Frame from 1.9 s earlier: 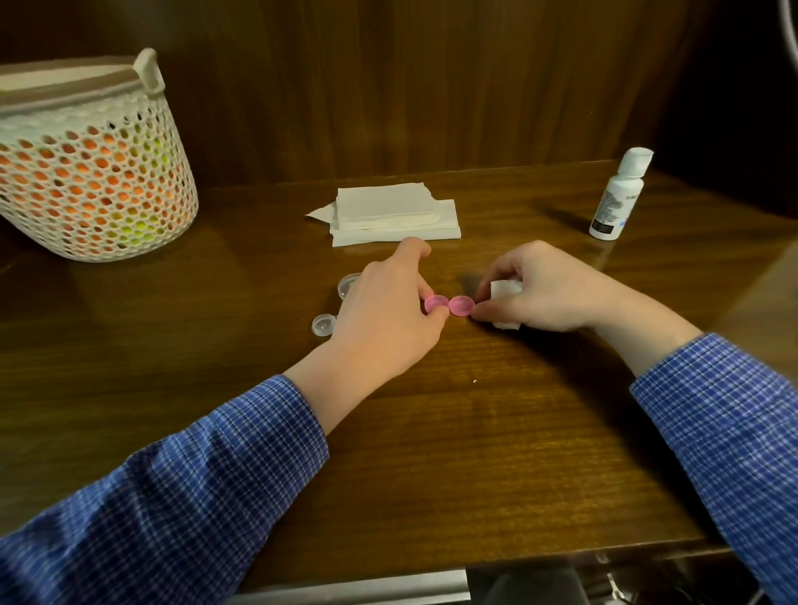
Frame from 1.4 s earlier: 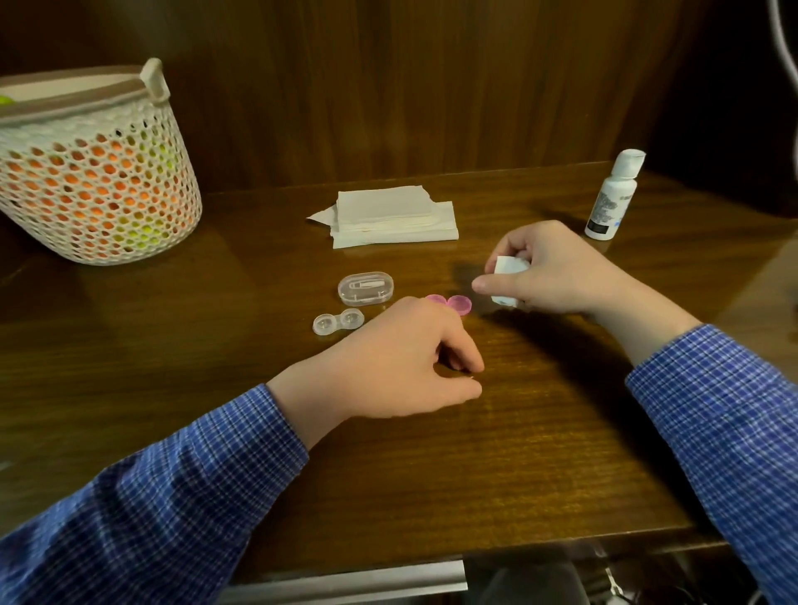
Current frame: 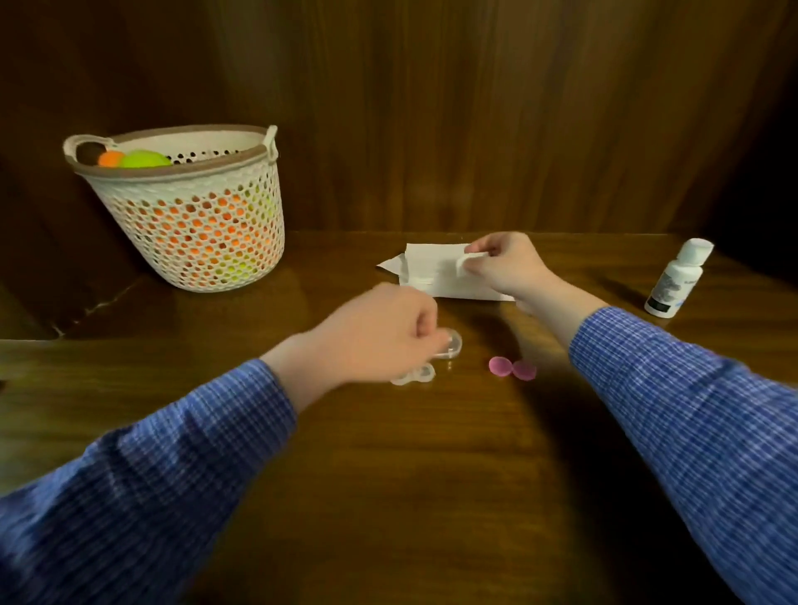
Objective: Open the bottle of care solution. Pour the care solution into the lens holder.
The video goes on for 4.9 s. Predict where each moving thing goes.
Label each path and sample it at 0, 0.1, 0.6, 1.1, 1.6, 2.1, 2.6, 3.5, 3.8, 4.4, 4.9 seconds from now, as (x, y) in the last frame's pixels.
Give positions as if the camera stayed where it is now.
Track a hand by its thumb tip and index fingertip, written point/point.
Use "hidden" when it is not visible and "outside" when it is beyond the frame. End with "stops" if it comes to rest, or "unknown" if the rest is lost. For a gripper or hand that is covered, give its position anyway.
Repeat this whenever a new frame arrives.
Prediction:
small folded white tissue: (470, 263) (460, 255) (437, 253) (442, 257) stops
white care solution bottle: (677, 281) (677, 281) (677, 281) (677, 281) (647, 275) (489, 292) (432, 361) (457, 321) (470, 318) (482, 344) (437, 362)
clear double-well lens holder: (415, 374) (415, 374) (415, 374) (415, 374) (415, 374) (415, 374) (415, 374) (415, 374) (415, 374) (410, 373) (359, 431)
left hand: (446, 333)/(425, 348) (417, 294)/(408, 303) (429, 258)/(427, 244) (539, 255)/(542, 256) (592, 257)/(589, 261) (481, 231)/(487, 249) (400, 311)/(410, 335) (386, 303)/(424, 294) (414, 348)/(430, 337) (406, 382)/(409, 330) (357, 438)/(379, 364)
right hand: (466, 260)/(464, 254) (458, 253)/(456, 248) (440, 256)/(438, 251) (638, 262)/(653, 261) (621, 286)/(649, 269) (454, 306)/(465, 289) (400, 390)/(406, 373) (459, 317)/(432, 307) (478, 313)/(446, 315) (485, 319)/(470, 356) (435, 324)/(414, 350)

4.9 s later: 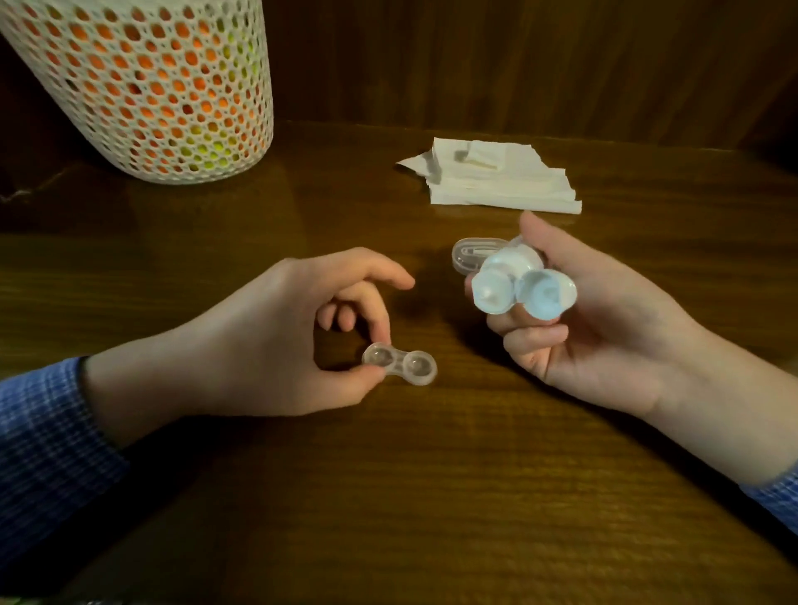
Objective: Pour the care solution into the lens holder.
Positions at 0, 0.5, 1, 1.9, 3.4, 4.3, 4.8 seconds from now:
white care solution bottle: (511, 272) (467, 279) (473, 285) (476, 287) (475, 291) (479, 292) (481, 290)
clear double-well lens holder: (400, 363) (410, 357) (416, 358) stops
right hand: (516, 217)/(483, 253) (449, 248)/(434, 269) (446, 279)/(438, 272) (458, 281)/(442, 274) (459, 290)/(439, 278) (461, 286)/(446, 282) (463, 284)/(448, 280)

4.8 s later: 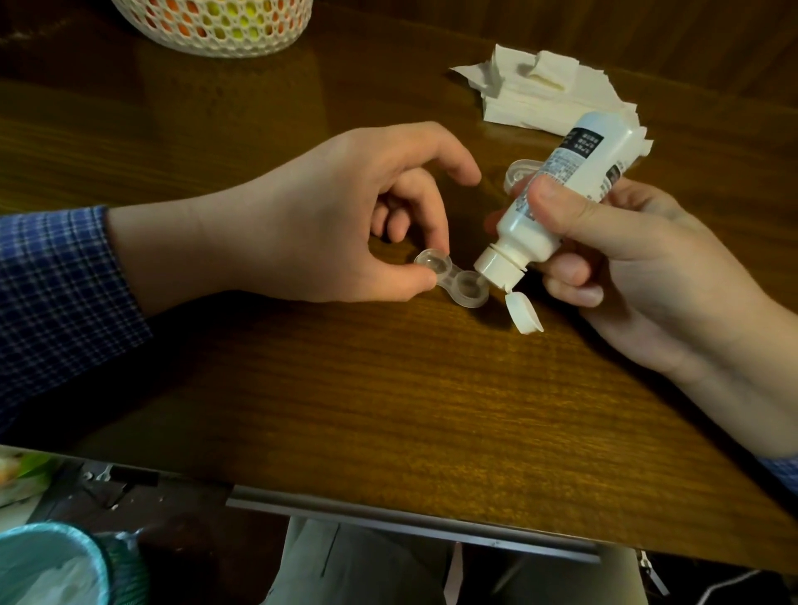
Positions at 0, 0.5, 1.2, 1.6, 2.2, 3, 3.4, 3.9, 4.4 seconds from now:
white care solution bottle: (561, 197) (562, 196) (564, 192) (561, 195) (563, 195) (557, 195) (569, 189) (586, 180) (563, 195)
right hand: (540, 188)/(510, 192) (538, 190)/(516, 194) (543, 184)/(514, 185) (539, 186)/(513, 187) (538, 182)/(512, 191) (537, 182)/(507, 187) (578, 137)/(539, 169) (596, 124)/(582, 162) (543, 182)/(511, 191)

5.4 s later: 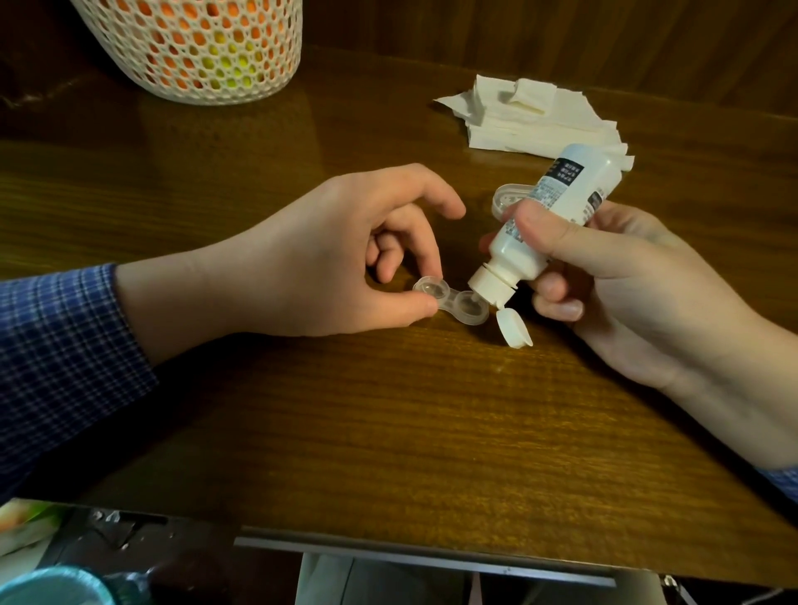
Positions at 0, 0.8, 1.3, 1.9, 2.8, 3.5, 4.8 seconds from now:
white care solution bottle: (547, 222) (547, 223) (596, 190) (638, 207) (587, 203) stops
clear double-well lens holder: (451, 301) (450, 302) (475, 290) (493, 286) (495, 280) stops
left hand: (444, 302)/(469, 208) (445, 299)/(469, 207) (502, 336)/(497, 206) (489, 300)/(523, 201) (507, 290)/(505, 203) (506, 285)/(498, 209) (505, 286)/(498, 212)
right hand: (524, 214)/(491, 215) (528, 213)/(501, 218) (587, 143)/(562, 179) (628, 163)/(602, 196) (559, 181)/(547, 195) (561, 181)/(551, 194) (570, 178)/(543, 201)

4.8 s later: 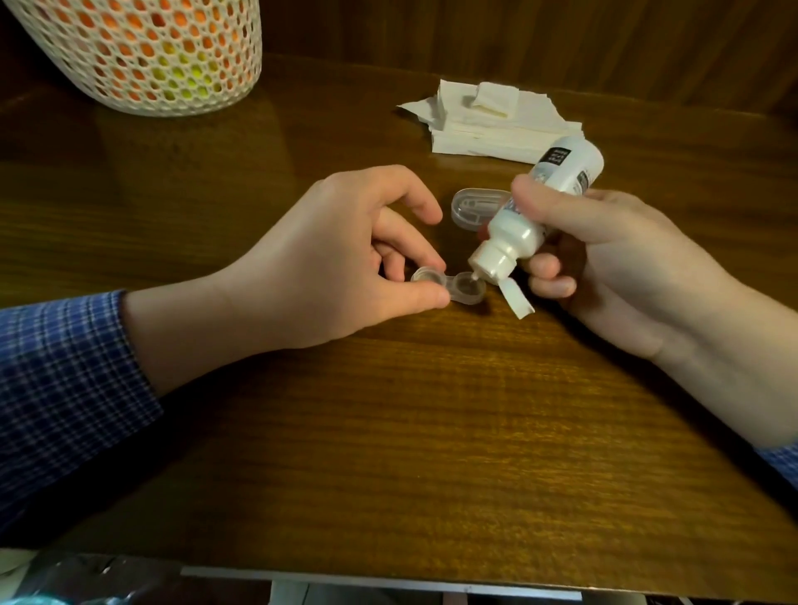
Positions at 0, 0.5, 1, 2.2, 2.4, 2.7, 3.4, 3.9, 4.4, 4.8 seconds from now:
white care solution bottle: (537, 207) (539, 207) (540, 207) (548, 200) (540, 206) (539, 205) (539, 207) (548, 199) (596, 152) (630, 145)
left hand: (456, 292)/(450, 217) (457, 291)/(450, 218) (456, 292)/(450, 219) (457, 290)/(449, 221) (457, 291)/(450, 220) (456, 293)/(450, 219) (456, 293)/(449, 222) (456, 303)/(458, 221) (595, 190)/(522, 65) (548, 10)/(549, 65)
right hand: (516, 181)/(497, 204) (516, 191)/(500, 201) (515, 189)/(499, 196) (543, 152)/(521, 187) (519, 180)/(503, 201) (516, 188)/(494, 198) (517, 191)/(502, 200) (550, 154)/(523, 185) (639, 121)/(552, 123) (683, 102)/(585, 105)

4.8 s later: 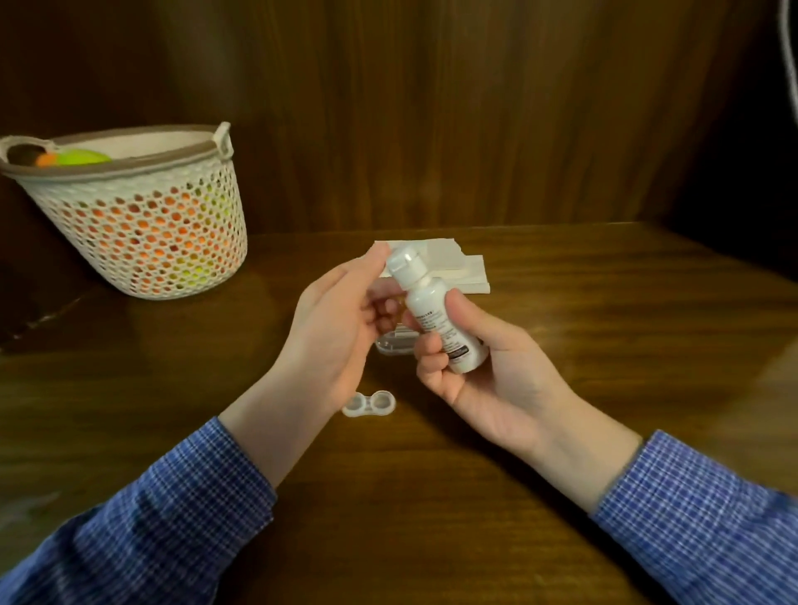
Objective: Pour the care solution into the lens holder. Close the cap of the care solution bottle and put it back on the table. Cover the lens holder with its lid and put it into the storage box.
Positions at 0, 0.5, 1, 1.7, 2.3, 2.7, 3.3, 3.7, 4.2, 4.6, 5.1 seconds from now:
white care solution bottle: (438, 313) (441, 311) (502, 289) (702, 287) (684, 304) stops
round pink lid: hidden hidden (494, 362) (494, 362) (494, 362) (492, 359) (469, 344) (389, 374) (375, 397) stops
left hand: (381, 248)/(404, 261) (398, 287)/(408, 246) (502, 242)/(501, 207) (690, 295)/(735, 232) (394, 273)/(415, 242) (371, 423)/(394, 354) (368, 425)/(384, 344) (367, 418)/(380, 344) (366, 409)/(375, 350) stops
right hand: (441, 299)/(407, 295) (433, 317)/(422, 309) (489, 291)/(477, 281) (674, 296)/(711, 280) (503, 351)/(514, 324) (474, 368)/(476, 344) (469, 360)/(463, 343) (389, 387)/(389, 368) (377, 412)/(374, 403) (372, 415)/(370, 402) (365, 414)/(363, 405)

